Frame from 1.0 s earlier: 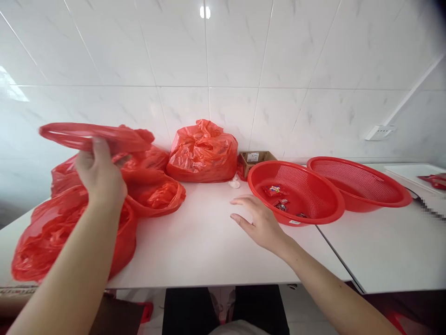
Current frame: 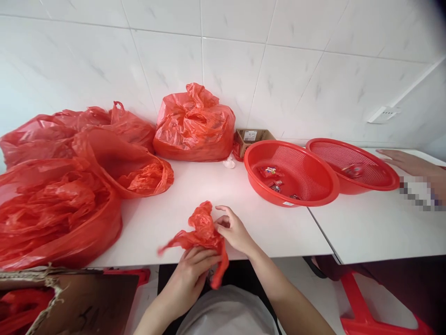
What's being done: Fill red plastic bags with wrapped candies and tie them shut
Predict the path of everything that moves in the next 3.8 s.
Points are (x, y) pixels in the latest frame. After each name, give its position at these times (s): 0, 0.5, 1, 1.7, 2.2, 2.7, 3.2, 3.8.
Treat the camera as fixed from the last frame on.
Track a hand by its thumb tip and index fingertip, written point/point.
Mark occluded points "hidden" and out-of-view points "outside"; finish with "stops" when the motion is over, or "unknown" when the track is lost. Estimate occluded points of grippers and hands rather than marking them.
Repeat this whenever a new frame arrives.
small red plastic bag: (202, 234) (213, 230) (223, 219) (215, 220) (208, 222) (204, 225) (200, 228) (211, 225)
left hand: (205, 267)/(223, 257) (187, 235)/(190, 235) (186, 233)/(188, 231) (179, 235)/(182, 218) (211, 216)/(206, 221) unknown
right hand: (217, 222)/(218, 206) (229, 214)/(227, 210) (233, 217)/(228, 214) (252, 217)/(233, 200) (243, 207)/(246, 202) (247, 199)/(245, 203) (244, 204)/(243, 204) (233, 199)/(235, 191)

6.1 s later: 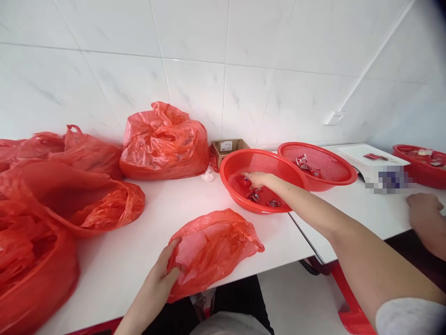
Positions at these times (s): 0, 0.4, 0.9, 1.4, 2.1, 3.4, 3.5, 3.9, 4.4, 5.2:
small red plastic bag: (213, 249) (211, 247) (206, 248) (202, 248) (201, 249) (188, 251) (189, 251) (188, 250) (187, 250) (176, 258)
large red snack packet: (245, 181) (241, 168) (205, 240) (197, 243) (197, 243) (197, 243) (197, 243) (197, 243) (197, 243) (188, 247)
small dark red wrapped candies: (254, 195) (254, 195) (254, 195) (254, 195) (254, 186) (175, 247) stops
small dark wrapped candy: (274, 203) (274, 203) (274, 203) (274, 203) (274, 203) (274, 203) (274, 203) (260, 199) (245, 179) hidden
left hand: (178, 262)/(179, 237) (179, 255)/(180, 234) (175, 260)/(177, 229) (164, 255)/(156, 246) (165, 266)/(148, 251) (163, 263)/(152, 235) (165, 263)/(153, 235) (165, 262)/(151, 235) (159, 263)/(144, 236) (112, 260)/(114, 262)
right hand: (251, 189)/(242, 175) (246, 168)/(241, 169) (209, 233)/(207, 222) (240, 193)/(236, 178) (257, 194)/(252, 190) (239, 193)/(237, 182) (254, 200)/(253, 184) (259, 206)/(252, 198) (243, 191)/(241, 187) (238, 208)/(234, 218)

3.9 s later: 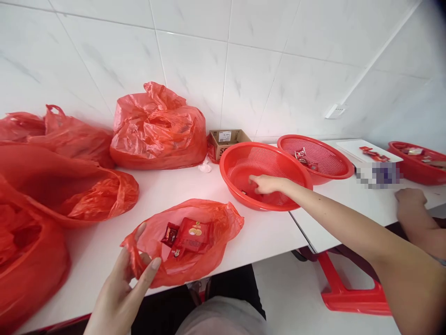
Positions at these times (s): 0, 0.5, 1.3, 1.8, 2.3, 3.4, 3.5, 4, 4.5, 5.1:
small red plastic bag: (185, 242) (183, 241) (172, 251) (174, 218) (170, 236) (174, 242) (189, 231) (205, 218) (193, 226) (195, 233)
large red snack packet: (194, 234) (194, 234) (186, 241) hidden hidden hidden hidden hidden hidden hidden
small dark wrapped candy: (259, 191) (245, 171) hidden hidden hidden hidden hidden hidden hidden hidden
left hand: (161, 254)/(146, 226) (155, 256)/(138, 227) (103, 254)/(105, 255) unknown
right hand: (257, 198)/(250, 190) (242, 182)/(240, 179) (238, 200)/(233, 210) (241, 152)/(230, 159) (160, 158)/(123, 148) (171, 213)/(172, 217) (182, 206)/(185, 216) (207, 196)/(204, 202) (216, 205)/(215, 203) (223, 191)/(213, 185)

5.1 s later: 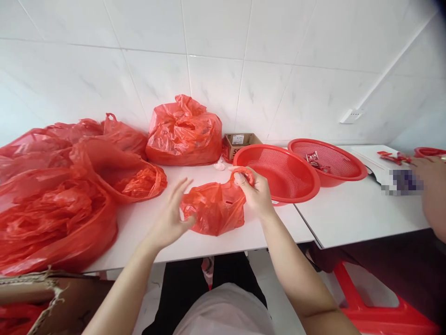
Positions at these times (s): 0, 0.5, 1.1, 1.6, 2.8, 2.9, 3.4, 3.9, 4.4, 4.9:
small red plastic bag: (215, 207) (190, 199) (188, 187) (193, 190) (211, 185) (209, 187) (209, 193) (208, 213) (209, 216) (209, 217)
left hand: (195, 208)/(193, 181) (146, 158)/(153, 165) (202, 153)/(207, 161) (197, 177)/(205, 179) (202, 184)/(205, 182) (203, 185)/(202, 185) (198, 203)/(200, 209) (193, 200)/(196, 200) (196, 204)/(199, 204) (192, 208)/(196, 213)
right hand: (238, 173)/(230, 170) (247, 139)/(246, 134) (198, 151)/(193, 141) (207, 154)/(198, 153) (210, 167)/(222, 168) (210, 169)/(222, 170) (216, 165)/(226, 171) (214, 186)/(212, 188) (215, 194)/(215, 198) (221, 188)/(224, 197)

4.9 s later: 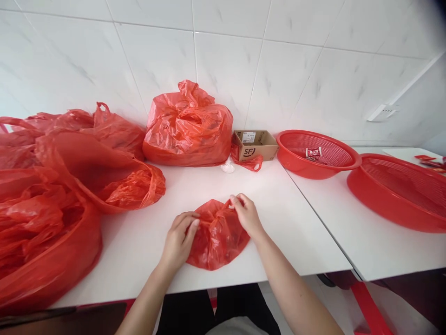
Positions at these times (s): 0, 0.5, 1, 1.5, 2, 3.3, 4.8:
small red plastic bag: (217, 235) (225, 247) (217, 247) (221, 236) (221, 222) (224, 222) (205, 192)
left hand: (195, 223)/(199, 229) (202, 259)/(206, 279) (209, 208)/(207, 202) (225, 220)/(215, 220) (219, 192)/(224, 198) (228, 190)/(229, 204) (207, 185)/(205, 184)
right hand: (231, 197)/(235, 208) (232, 193)/(241, 202) (208, 207)/(222, 211) (230, 169)/(243, 185) (221, 162)/(234, 173) (195, 164)/(211, 174) (226, 183)/(222, 181)

